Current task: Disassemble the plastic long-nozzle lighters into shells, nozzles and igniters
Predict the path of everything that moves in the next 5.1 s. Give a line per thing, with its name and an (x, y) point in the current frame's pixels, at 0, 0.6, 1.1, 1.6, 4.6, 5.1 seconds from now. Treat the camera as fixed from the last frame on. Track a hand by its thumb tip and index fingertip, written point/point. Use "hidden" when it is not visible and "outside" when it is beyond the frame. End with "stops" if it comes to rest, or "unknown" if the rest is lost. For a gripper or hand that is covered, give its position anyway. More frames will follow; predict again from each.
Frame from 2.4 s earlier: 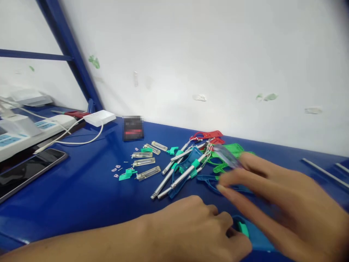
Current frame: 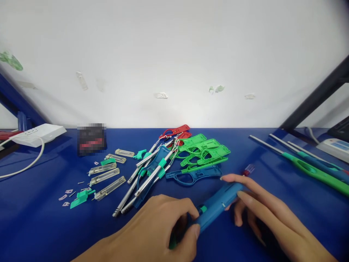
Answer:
blue lighter shell half (cover): (217, 204) (217, 209) (215, 209) (214, 205) (228, 199) (227, 200)
blue lighter shell half (base): (219, 209) (219, 214) (218, 215) (216, 212) (229, 206) (228, 206)
green plastic trigger: (203, 209) (205, 215) (203, 215) (201, 208) (215, 209) (212, 211)
left hand: (183, 224)/(196, 231) (186, 237)/(197, 242) (186, 247)/(193, 246) (187, 234)/(189, 237) (204, 228)/(207, 248) (201, 223)/(204, 248)

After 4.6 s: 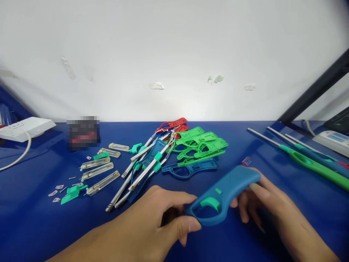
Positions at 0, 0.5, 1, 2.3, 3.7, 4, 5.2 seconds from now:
blue lighter shell half (cover): (224, 192) (223, 193) (224, 194) (218, 182) (192, 160) (157, 131) (161, 143)
blue lighter shell half (base): (225, 199) (224, 200) (226, 205) (220, 206) (212, 203) (211, 203) (208, 206)
metal nozzle with green collar and igniter wires: hidden hidden hidden (169, 231) (156, 220) (152, 223) (150, 222)
green plastic trigger: (210, 203) (208, 204) (210, 205) (212, 207) (200, 207) (200, 207) (197, 210)
left hand: (199, 221)/(201, 241) (196, 217)/(199, 241) (197, 211)/(193, 243) (193, 189)/(194, 193) (162, 164)/(170, 161) (139, 141)/(144, 135) (162, 167)/(168, 167)

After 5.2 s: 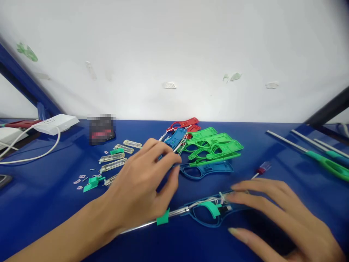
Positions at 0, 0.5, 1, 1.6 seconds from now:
clear plastic fuel tank: (236, 196) (236, 196) (236, 202) (246, 212)
left hand: (175, 165)/(181, 165) (187, 212)/(179, 218) (187, 211)/(179, 216) (204, 214)/(200, 211)
right hand: (234, 220)/(231, 198) (225, 222)/(222, 192) (235, 208)/(230, 198) (244, 217)/(238, 208)

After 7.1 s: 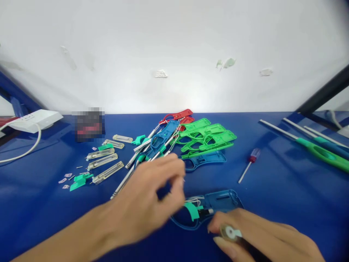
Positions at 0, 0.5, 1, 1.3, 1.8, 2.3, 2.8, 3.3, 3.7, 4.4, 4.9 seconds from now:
blue lighter shell half (base): (208, 206) (208, 206) (208, 206) (208, 206) (208, 206) (208, 206) (209, 203) (209, 201) (209, 201) (209, 197) (210, 197)
clear plastic fuel tank: hidden hidden (174, 179) (122, 152) (117, 160) (121, 157) stops
left hand: (179, 186)/(177, 205) (146, 144)/(133, 165) (118, 141)/(110, 140) (113, 138)/(109, 133) (110, 120)/(103, 123) (171, 203)/(163, 205) (174, 211)/(175, 208) (170, 215)/(180, 203) (166, 218)/(181, 203) (155, 207)/(172, 204) (152, 201)/(182, 195)

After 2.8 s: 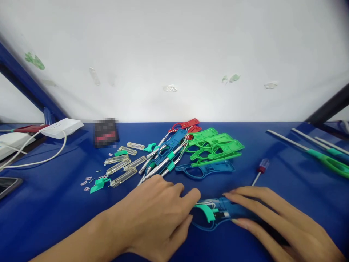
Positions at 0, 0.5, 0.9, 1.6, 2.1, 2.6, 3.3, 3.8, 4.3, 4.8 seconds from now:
blue lighter shell half (base): (219, 211) (219, 209) (219, 209) (219, 206) (221, 206) (220, 201) (220, 200) (229, 212) (228, 208) (229, 207)
metal nozzle with green collar and igniter wires: hidden hidden hidden hidden hidden (183, 195) (185, 193) (188, 201) (191, 198) (192, 195)
green plastic trigger: (208, 212) (208, 212) (208, 212) (208, 212) (208, 212) (208, 212) (208, 212) (223, 213) (221, 211) (222, 208)
left hand: (186, 217)/(186, 214) (182, 221)/(191, 209) (178, 223)/(193, 209) (167, 211)/(183, 210) (165, 206)/(192, 201) (187, 198)/(181, 200) (186, 196)/(175, 203) (192, 201)/(178, 209) (198, 199)/(181, 207) (195, 198)/(182, 205)
right hand: (241, 221)/(229, 199) (243, 217)/(228, 196) (244, 214)/(225, 195) (246, 213)/(226, 197) (248, 212)/(226, 196) (244, 210)/(229, 191) (246, 207)/(231, 188) (257, 216)/(234, 203) (257, 215)/(236, 204) (258, 213)/(235, 201)

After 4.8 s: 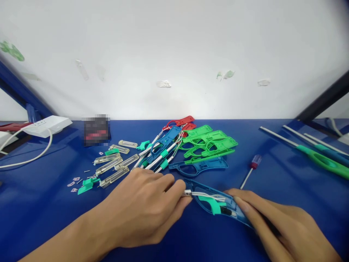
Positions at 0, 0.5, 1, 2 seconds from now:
blue lighter shell half (base): (221, 204) (221, 201) (221, 196) (219, 199)
metal nozzle with green collar and igniter wires: (184, 193) (183, 189) (173, 175) (178, 134)
green plastic trigger: (214, 205) (215, 204) (178, 188) (178, 188)
left hand: (187, 196)/(173, 204) (185, 193)/(173, 202) (175, 178)/(164, 188) (190, 133)/(179, 144)
right hand: (249, 209)/(227, 197) (249, 206)/(227, 196) (245, 203)/(229, 191) (244, 198)/(230, 193)

